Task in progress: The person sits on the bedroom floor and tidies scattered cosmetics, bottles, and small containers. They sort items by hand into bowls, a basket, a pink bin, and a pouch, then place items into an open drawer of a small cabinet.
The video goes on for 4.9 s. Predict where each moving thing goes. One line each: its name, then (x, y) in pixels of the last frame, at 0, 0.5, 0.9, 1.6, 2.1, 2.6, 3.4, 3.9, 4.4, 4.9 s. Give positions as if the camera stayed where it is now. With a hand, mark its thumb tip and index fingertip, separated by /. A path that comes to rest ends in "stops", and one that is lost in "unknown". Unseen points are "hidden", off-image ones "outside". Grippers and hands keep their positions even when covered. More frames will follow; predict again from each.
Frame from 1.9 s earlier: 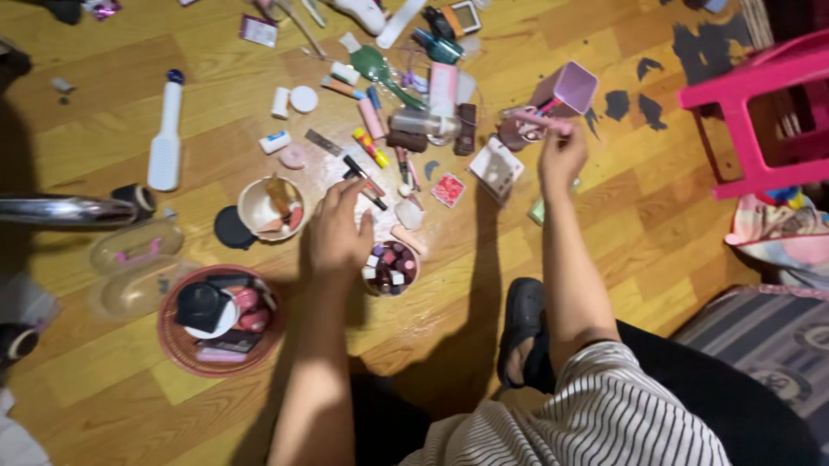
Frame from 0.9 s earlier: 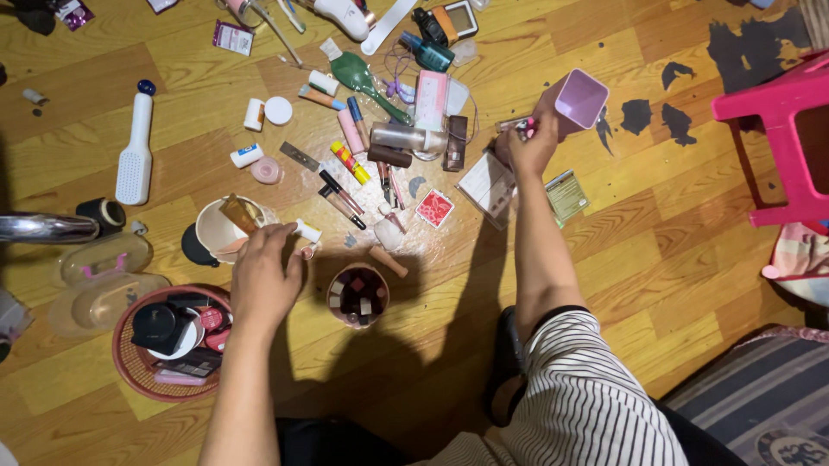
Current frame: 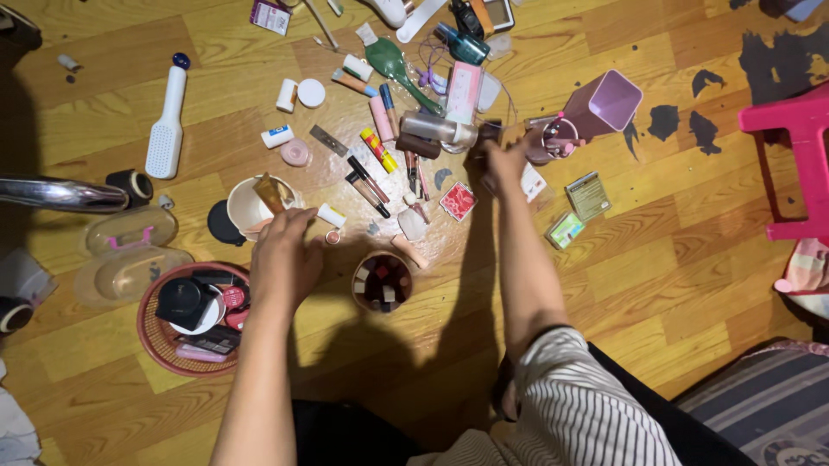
cream paper cup: (260, 206) (260, 206) (260, 206) (260, 206) (260, 206) (260, 206) (260, 206) (260, 206) (260, 206) (237, 206)
dark brown cosmetic box: (487, 142) (479, 168) (472, 165) stops
brown makeup tube: (418, 146) (418, 146) (408, 146) (402, 169) hidden hidden hidden hidden hidden hidden
left hand: (319, 242)/(312, 210) (305, 241)/(296, 210) (285, 248)/(275, 215) (211, 252)/(194, 226) (187, 271)/(165, 245) (206, 257)/(184, 231) (193, 262)/(170, 236) (190, 265)/(165, 242) (192, 262)/(169, 234) (190, 254)/(172, 229)
right hand: (487, 132)/(517, 126) (460, 174)/(476, 156) (417, 160)/(423, 133) (393, 177)/(396, 172) (218, 242)/(208, 218) (358, 183)/(364, 163) (336, 183)/(345, 156) (348, 167)/(354, 161) (256, 223)/(249, 205) (245, 240)/(239, 238)

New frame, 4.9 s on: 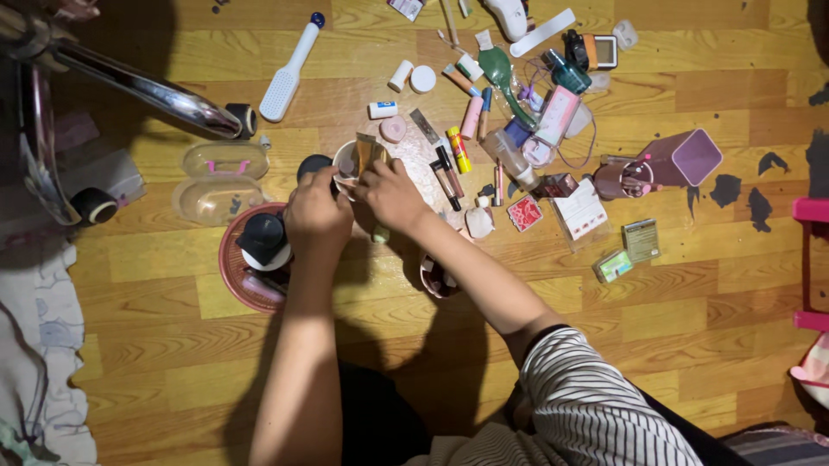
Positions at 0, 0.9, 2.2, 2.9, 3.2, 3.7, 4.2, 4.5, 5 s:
cream paper cup: (359, 166) (359, 168) (358, 179) (319, 220) (314, 225) (361, 213) (418, 183) (430, 186) (445, 186)
yellow glue stick: (459, 150) (409, 149) (367, 174) (358, 226) (369, 222) (390, 214) (417, 204) (431, 199) (452, 192)
left hand: (342, 195)/(333, 169) (335, 194)/(328, 169) (335, 181)/(300, 157) (245, 205)/(299, 181) (264, 211)/(316, 188) (293, 189)/(359, 171) (385, 165)/(424, 155) (385, 171)/(430, 159) (399, 194)/(420, 159)
right hand: (369, 197)/(362, 194) (416, 156)/(423, 141) (379, 165)/(382, 163) (393, 279)/(364, 253) (332, 331)/(311, 313) (402, 265)/(394, 258) (427, 245)/(428, 217) (502, 253)/(491, 234) (513, 156)/(514, 142)

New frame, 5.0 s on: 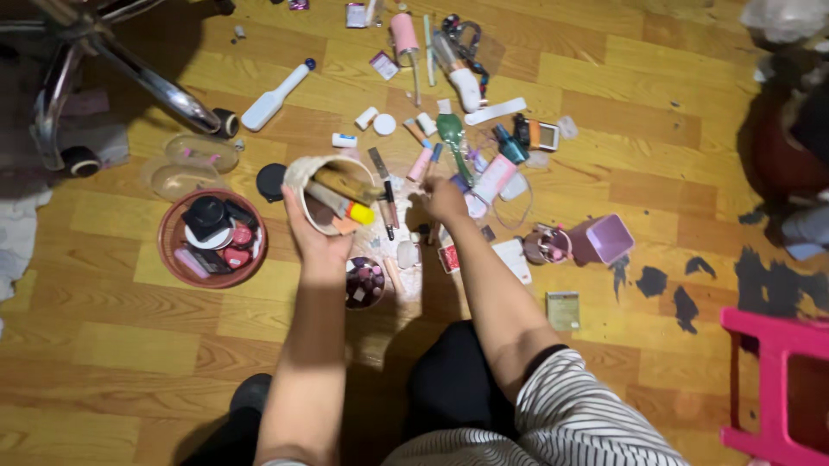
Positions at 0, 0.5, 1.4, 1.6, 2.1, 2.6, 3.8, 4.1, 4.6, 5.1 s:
cream paper cup: (330, 194) (263, 261) (268, 269) (268, 272) (272, 269) (294, 262) (288, 273) (289, 263) (306, 264) (296, 260)
yellow glue stick: (352, 210) (296, 280) (299, 281) (299, 287) (302, 281) (323, 273) (316, 288) (319, 276) (339, 275) (331, 273)
beige concealer tube with black cap: (386, 219) (386, 219) (386, 219) (367, 203) (370, 211) (319, 231) hidden hidden hidden hidden
beige tube with blue cap: (433, 159) (433, 159) (433, 159) (433, 159) (433, 159) (433, 159) (413, 155) (391, 159) (305, 238) (302, 237)
left hand: (283, 189)/(313, 168) (210, 264)/(243, 237) (212, 268)/(244, 237) (215, 271)/(254, 246) (219, 272)/(252, 248) (244, 262)/(290, 236) (239, 274)/(277, 252) (239, 259)/(283, 240) (264, 256)/(306, 235) (251, 253)/(290, 236)
right hand: (413, 192)/(419, 183) (372, 197)/(383, 180) (337, 284)/(320, 259) (347, 226)/(350, 214) (354, 209)/(360, 209) (305, 249)/(295, 234) (402, 166)/(411, 167) (362, 180)/(364, 173) (306, 240)/(305, 236) (301, 245)/(298, 242)

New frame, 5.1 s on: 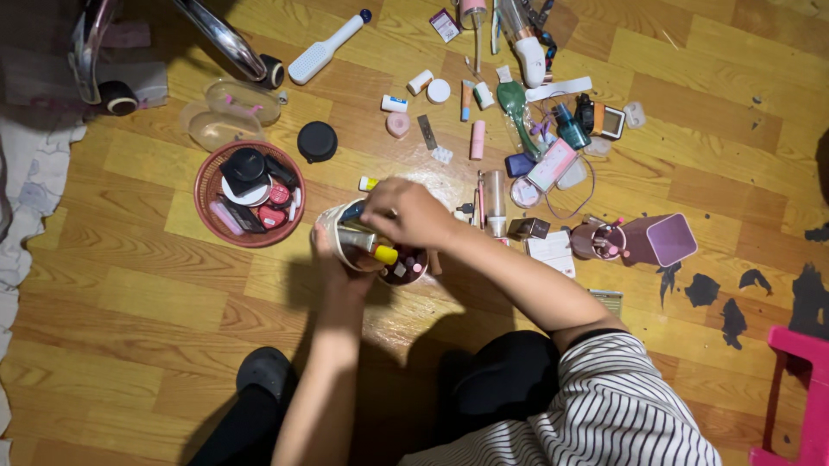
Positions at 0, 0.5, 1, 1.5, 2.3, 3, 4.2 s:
cream paper cup: (354, 236) (348, 237) (343, 227) (359, 230) (331, 223) (310, 228) (380, 228)
yellow glue stick: (382, 252) (367, 256) (364, 244) (360, 240) (355, 236) (325, 240) (395, 245)
beige tube with blue cap: (355, 211) (350, 215) (337, 204) (360, 204) (306, 207) (293, 207) (365, 201)
pale pink tube: (478, 140) (481, 139) (429, 149) (356, 242) (312, 237) (289, 237) (357, 238)
orange tube with light blue cap: (466, 100) (466, 100) (466, 100) (466, 100) (466, 100) (455, 121) (384, 238)
left hand: (309, 223)/(349, 208) (301, 225)/(341, 212) (288, 215)/(335, 201) (318, 224)/(358, 210) (314, 222)/(337, 215) (287, 213)/(306, 205) (343, 209)/(366, 195)
right hand: (371, 220)/(367, 216) (471, 152)/(469, 142) (437, 164)/(425, 137) (363, 252)/(355, 231) (395, 157)/(388, 142) (458, 125)/(466, 129) (401, 214)/(387, 186)

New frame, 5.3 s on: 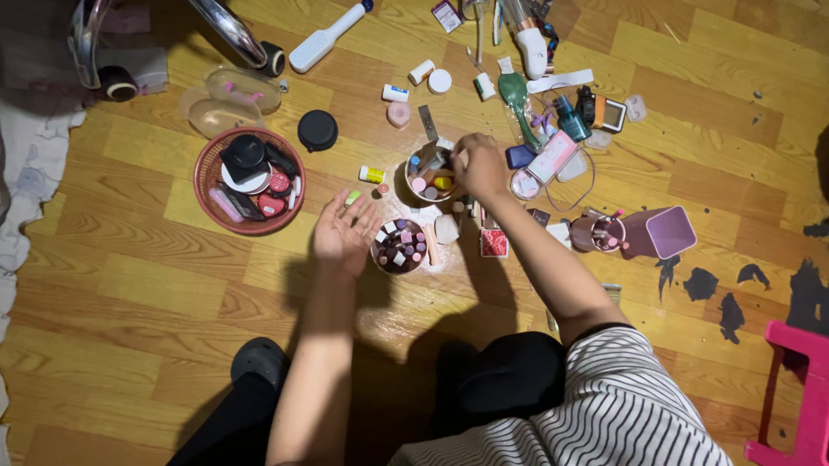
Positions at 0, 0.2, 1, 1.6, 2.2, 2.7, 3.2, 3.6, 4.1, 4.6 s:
thin pink makeup pencil: hidden hidden hidden hidden (537, 206) (625, 222) (655, 246) hidden hidden hidden
left hand: (335, 199)/(348, 188) (336, 200)/(349, 191) (331, 203)/(345, 195) (366, 210)/(374, 204) (493, 218)/(507, 182) (583, 198)/(587, 192) (617, 227)/(639, 215) (563, 217)/(574, 199) (452, 207)/(457, 196) (411, 218)/(415, 209)
right hand: (455, 160)/(459, 155) (444, 170)/(446, 161) (446, 165)/(441, 161) (465, 199)/(476, 187) (520, 221)/(514, 233) (658, 227)/(646, 236) (623, 243)/(630, 225) (609, 236)/(615, 228) (529, 228)/(531, 193) (553, 201)/(551, 194)

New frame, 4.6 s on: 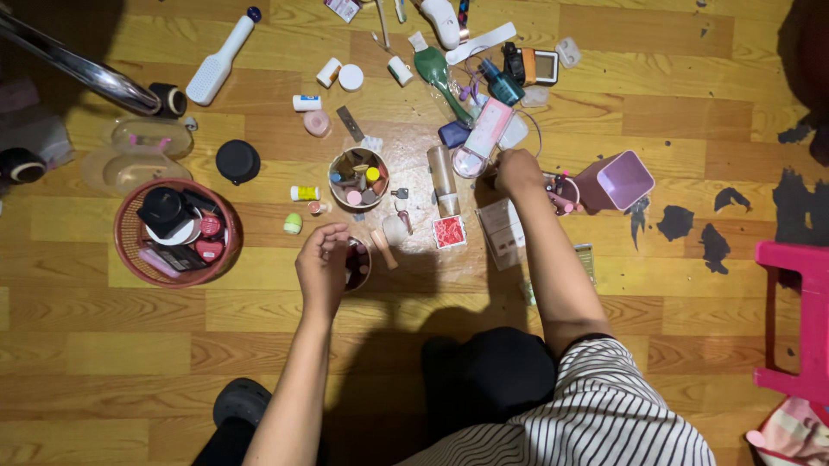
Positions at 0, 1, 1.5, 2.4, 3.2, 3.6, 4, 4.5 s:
dark blue compact: (455, 133) (455, 133) (447, 142) (185, 249) (178, 257) (182, 250) stops
flat pink bottle: (488, 128) (491, 108) (506, 125) stops
left hand: (342, 236)/(344, 226) (332, 239)/(333, 231) (264, 252)/(265, 242) (125, 299)/(110, 290) (133, 280)/(124, 272) (203, 225)/(200, 216) (238, 231)/(229, 219) (208, 266)/(202, 254)
right hand: (502, 174)/(499, 166) (476, 127)/(481, 101) (452, 137)/(448, 128) (194, 240)/(182, 237) (194, 239)/(183, 239) (324, 93)/(327, 82) (370, 87)/(370, 62) (370, 106)/(365, 100)

